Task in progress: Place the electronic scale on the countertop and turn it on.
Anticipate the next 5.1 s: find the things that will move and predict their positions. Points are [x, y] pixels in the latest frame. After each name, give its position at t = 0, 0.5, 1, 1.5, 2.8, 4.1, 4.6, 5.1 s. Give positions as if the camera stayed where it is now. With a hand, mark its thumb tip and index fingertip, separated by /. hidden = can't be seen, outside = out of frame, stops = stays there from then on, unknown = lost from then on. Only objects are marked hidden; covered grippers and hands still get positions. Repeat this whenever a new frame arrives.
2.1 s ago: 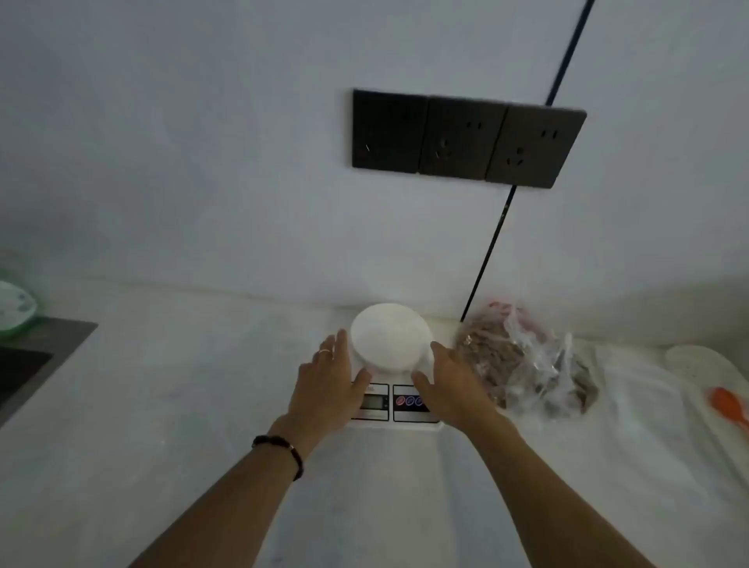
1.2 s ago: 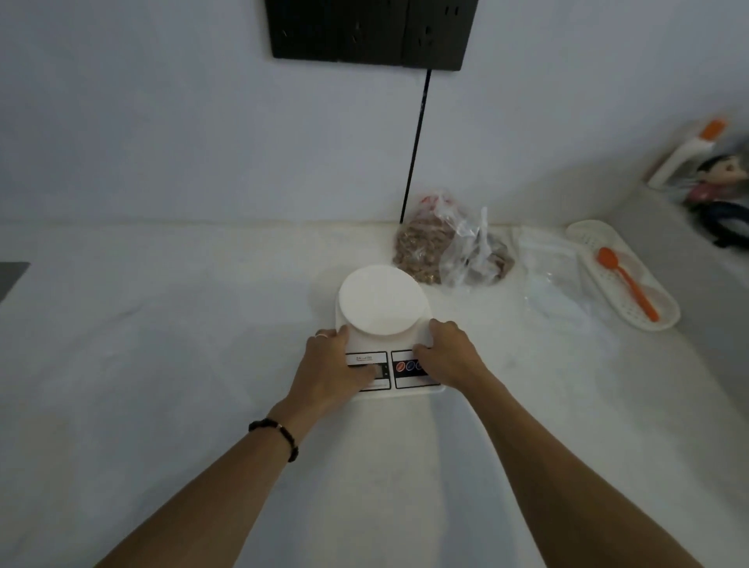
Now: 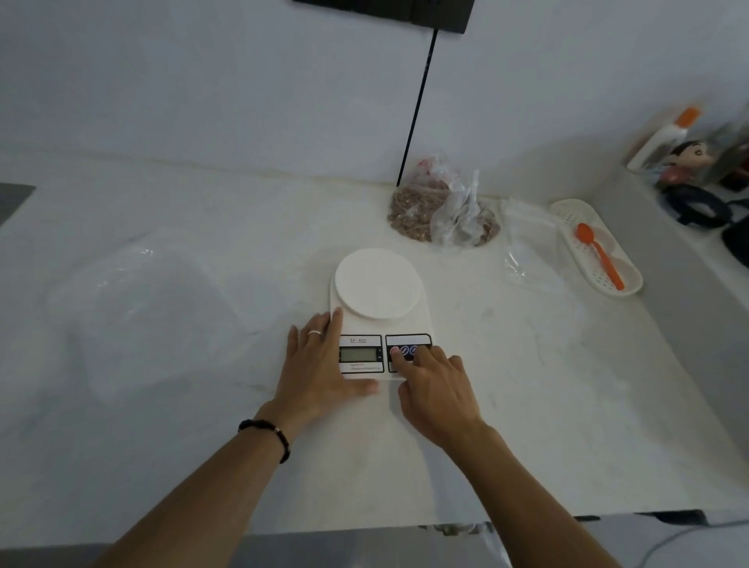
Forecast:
small clear plastic bag: [534, 246] [534, 246] [534, 246] [534, 246] [534, 246] [534, 246] [539, 249] [491, 258]
left hand: [381, 381]/[336, 301] [375, 376]/[332, 299] [354, 365]/[308, 299] [345, 363]/[308, 300] [344, 351]/[309, 295] [522, 263]/[507, 250] [503, 249]/[515, 251] [455, 235]/[472, 236]
right hand: [412, 395]/[400, 370] [414, 370]/[426, 357] [395, 362]/[412, 329] [389, 361]/[409, 326] [405, 346]/[423, 304] [538, 278]/[537, 270] [547, 271]/[550, 256] [539, 243]/[531, 235]

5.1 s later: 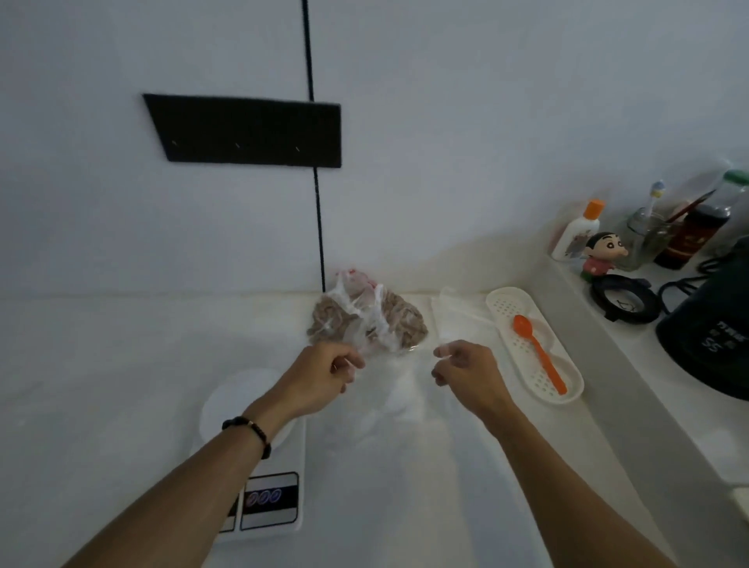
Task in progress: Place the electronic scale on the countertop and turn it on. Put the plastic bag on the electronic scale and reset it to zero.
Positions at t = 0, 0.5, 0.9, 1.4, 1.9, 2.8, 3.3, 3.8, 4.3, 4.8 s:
small clear plastic bag: [392, 386] [262, 386] [263, 395] [265, 408] stops
left hand: [347, 368]/[362, 370] [207, 376]/[209, 344] [213, 390]/[217, 359] [211, 406]/[212, 371] [164, 545]/[161, 493] [186, 544]/[185, 499] [184, 546]/[183, 499] [257, 481]/[260, 438] [434, 407]/[426, 376] [513, 375]/[504, 346]
right hand: [441, 367]/[437, 355] [317, 389]/[320, 375] [313, 398]/[325, 381] [311, 392]/[332, 373] [292, 526]/[291, 487] [268, 535]/[278, 509] [262, 543]/[278, 496] [335, 474]/[357, 427] [512, 405]/[530, 378] [542, 366]/[540, 358]

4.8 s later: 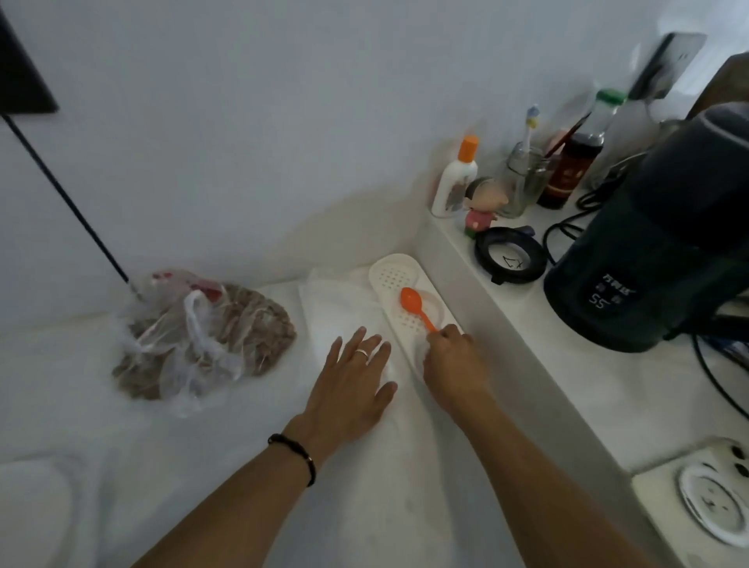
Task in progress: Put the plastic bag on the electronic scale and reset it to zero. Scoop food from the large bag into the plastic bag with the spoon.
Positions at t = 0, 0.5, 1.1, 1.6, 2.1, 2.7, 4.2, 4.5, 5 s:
small clear plastic bag: [53, 504] [53, 504] [53, 504] [53, 504] [53, 504] [53, 504] [89, 487] [94, 485] [98, 468]
orange plastic spoon: [427, 322] [423, 327] [292, 354] [210, 314] [232, 300] [229, 328] [129, 422] [133, 415] [151, 404]
large plastic bag of brown food: [204, 337] [204, 337] [204, 337] [192, 326] [186, 335] [204, 336] [190, 338] stops
left hand: [396, 375]/[386, 336] [391, 387]/[383, 346] [207, 448]/[212, 396] [131, 401]/[177, 355] [108, 357]/[105, 365] [87, 394]/[108, 380] [73, 566]/[74, 402] [81, 555]/[92, 413] [81, 529]/[71, 448]
right hand: [432, 351]/[431, 338] [428, 354]/[430, 330] [301, 396]/[295, 377] [172, 343]/[196, 326] [209, 323]/[225, 326] [225, 344]/[243, 340] [70, 480]/[68, 494] [62, 475]/[86, 493] [101, 457]/[107, 477]

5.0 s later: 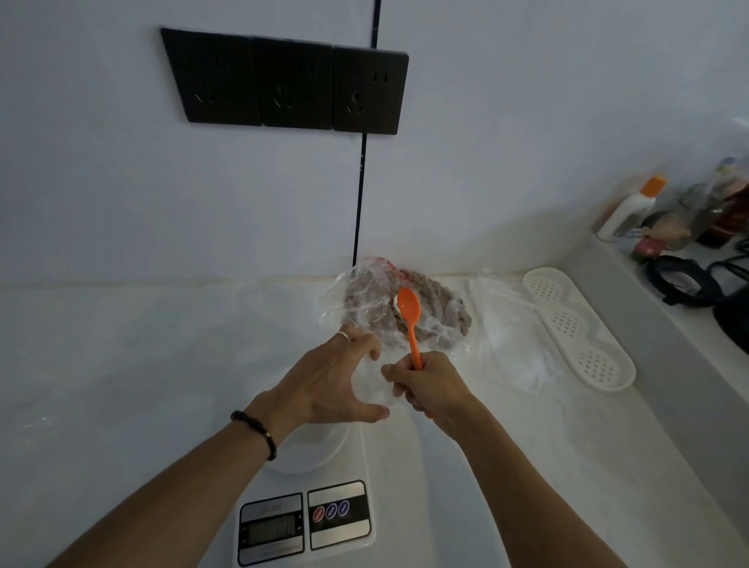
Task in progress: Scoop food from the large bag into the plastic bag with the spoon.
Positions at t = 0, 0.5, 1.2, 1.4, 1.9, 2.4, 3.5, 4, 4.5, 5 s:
small clear plastic bag: [366, 381] [380, 358] [381, 347] [378, 347] [374, 342] [374, 336] [374, 334] [374, 329] [377, 331] [371, 335]
orange plastic spoon: [413, 342] [442, 337] [444, 323] [435, 316] [431, 321] [440, 321] [444, 319] [419, 321] [442, 325] [402, 339]
left hand: [389, 411]/[375, 358] [398, 389]/[388, 344] [396, 378]/[387, 332] [393, 378]/[383, 332] [392, 368]/[377, 326] [391, 360]/[374, 324] [389, 357]/[370, 321] [388, 353]/[369, 315] [389, 354]/[372, 318] [386, 355]/[365, 317]
right hand: [386, 370]/[392, 383] [461, 341]/[451, 350] [449, 321]/[447, 321] [442, 315]/[434, 314] [447, 331]/[436, 326] [457, 329]/[446, 324] [459, 320]/[447, 334] [429, 330]/[417, 320] [461, 341]/[447, 330] [422, 331]/[401, 336]

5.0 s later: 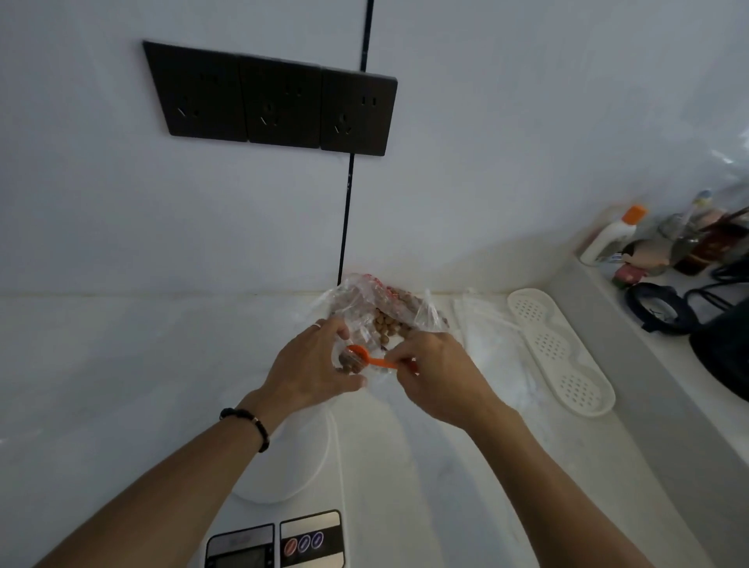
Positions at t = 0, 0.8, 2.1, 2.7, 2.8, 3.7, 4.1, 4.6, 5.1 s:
orange plastic spoon: [384, 363] [428, 329] [398, 356] [400, 347] [424, 333] [410, 340] [424, 342] [400, 345] [420, 339]
right hand: [404, 356]/[383, 359] [438, 335]/[427, 340] [419, 357]/[403, 356] [424, 348]/[407, 343] [445, 339]/[428, 334] [426, 360]/[413, 347] [445, 359]/[430, 349] [415, 356]/[403, 346] [439, 360]/[428, 349]

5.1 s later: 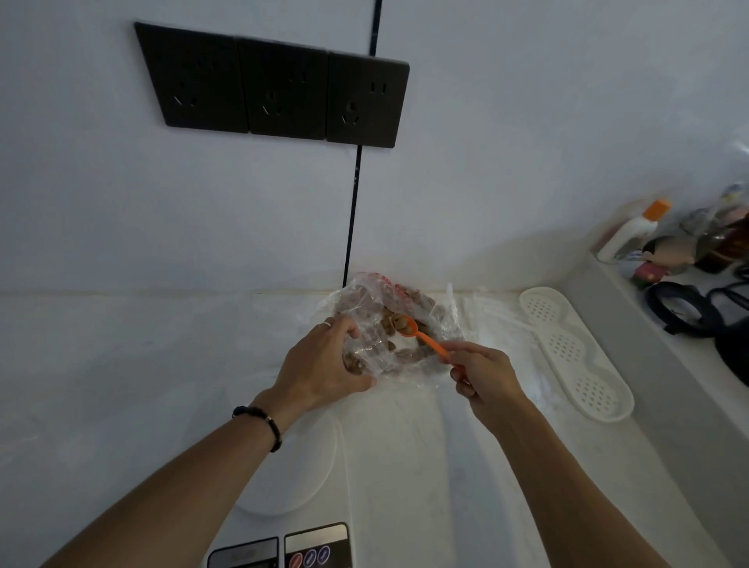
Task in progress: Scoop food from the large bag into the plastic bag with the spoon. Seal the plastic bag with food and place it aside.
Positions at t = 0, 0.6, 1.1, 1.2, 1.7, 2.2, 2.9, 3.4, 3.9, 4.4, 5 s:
small clear plastic bag: [357, 356] [346, 353] [345, 356] [342, 356] [344, 388] [328, 389] [295, 391] [315, 436] [300, 458] stops
orange plastic spoon: [431, 342] [385, 349] [431, 342] [427, 342] [423, 441] [430, 446] stops
left hand: [376, 379]/[358, 336] [368, 375]/[346, 333] [365, 381]/[343, 339] [362, 382]/[340, 339] [364, 423]/[348, 371] [359, 439]/[319, 325] [297, 325]/[301, 343] [338, 380]/[353, 381] [261, 487]/[275, 450] outside/[182, 558] [277, 476]/[285, 417]
right hand: [451, 363]/[439, 352] [413, 344]/[391, 351] [456, 348]/[437, 342] [447, 351]/[430, 345] [454, 454]/[445, 459] [368, 379]/[361, 403] [374, 363]/[358, 384] [408, 445]/[393, 452] [380, 490]/[395, 454] outside/[350, 549] [374, 497]/[398, 451]

